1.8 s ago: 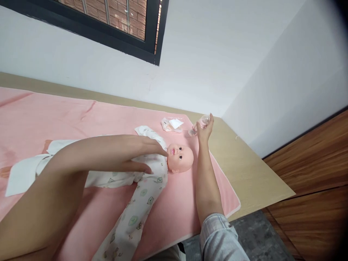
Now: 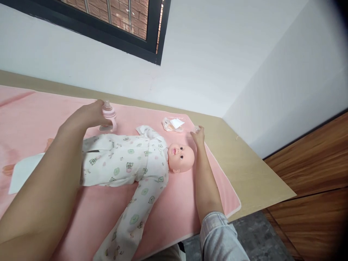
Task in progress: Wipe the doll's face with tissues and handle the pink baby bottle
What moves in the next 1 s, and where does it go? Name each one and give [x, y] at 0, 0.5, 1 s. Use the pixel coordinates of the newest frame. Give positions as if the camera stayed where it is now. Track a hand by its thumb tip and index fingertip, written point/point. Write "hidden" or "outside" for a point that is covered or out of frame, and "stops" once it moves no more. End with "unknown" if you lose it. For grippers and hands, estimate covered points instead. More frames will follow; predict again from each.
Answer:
pink baby bottle: [109, 119] [105, 121] [102, 123]

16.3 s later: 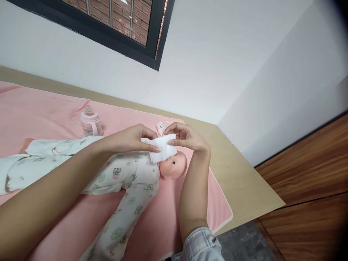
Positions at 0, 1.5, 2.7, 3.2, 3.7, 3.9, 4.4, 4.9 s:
white tissue: [163, 147] [160, 159] [161, 153] [165, 149] [166, 153] [166, 153] [165, 150] [163, 156]
left hand: [160, 151]/[160, 150] [160, 158]/[154, 159] [160, 152]/[162, 153] [161, 150]/[165, 151] [163, 153]/[168, 155] [163, 153]/[167, 156] [162, 150]/[166, 153] [158, 156]/[163, 156]
right hand: [169, 145]/[165, 135] [173, 142]/[173, 137] stops

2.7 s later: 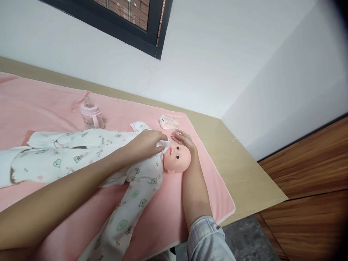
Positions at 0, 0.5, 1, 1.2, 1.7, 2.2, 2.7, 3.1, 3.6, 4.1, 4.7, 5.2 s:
white tissue: [164, 146] [168, 142] [169, 147] [169, 147] [168, 144] [166, 150] [165, 151] [163, 148] [166, 143] [168, 139] [170, 145] [164, 132]
left hand: [164, 145]/[165, 147] [164, 144]/[168, 144] [166, 147]/[171, 149] [167, 147]/[170, 150] [165, 144]/[169, 147] [161, 150]/[166, 150] [165, 151]/[166, 152] [163, 148]/[164, 148] [164, 145]/[167, 146] [164, 141]/[169, 143] [167, 146]/[172, 150] [160, 137]/[165, 138]

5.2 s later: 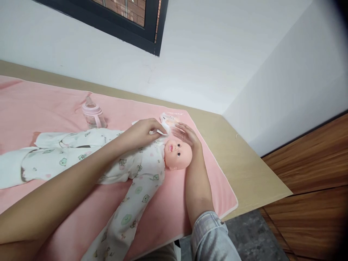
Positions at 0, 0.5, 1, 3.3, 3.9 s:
pink baby bottle: [94, 115] [94, 115] [94, 115] [100, 105] [142, 112]
clear bottle cap: hidden hidden hidden [195, 129] [176, 99]
white tissue: [165, 129] [149, 123] [181, 125] [174, 121] [174, 121]
left hand: [161, 134]/[166, 135] [149, 122]/[153, 121] [103, 87]/[104, 83] [106, 108]/[99, 90] [143, 122]/[147, 101]
right hand: [181, 126]/[180, 124] [160, 128]/[154, 130] [185, 123]/[182, 119] [189, 129]/[196, 126] [170, 105]/[180, 87]

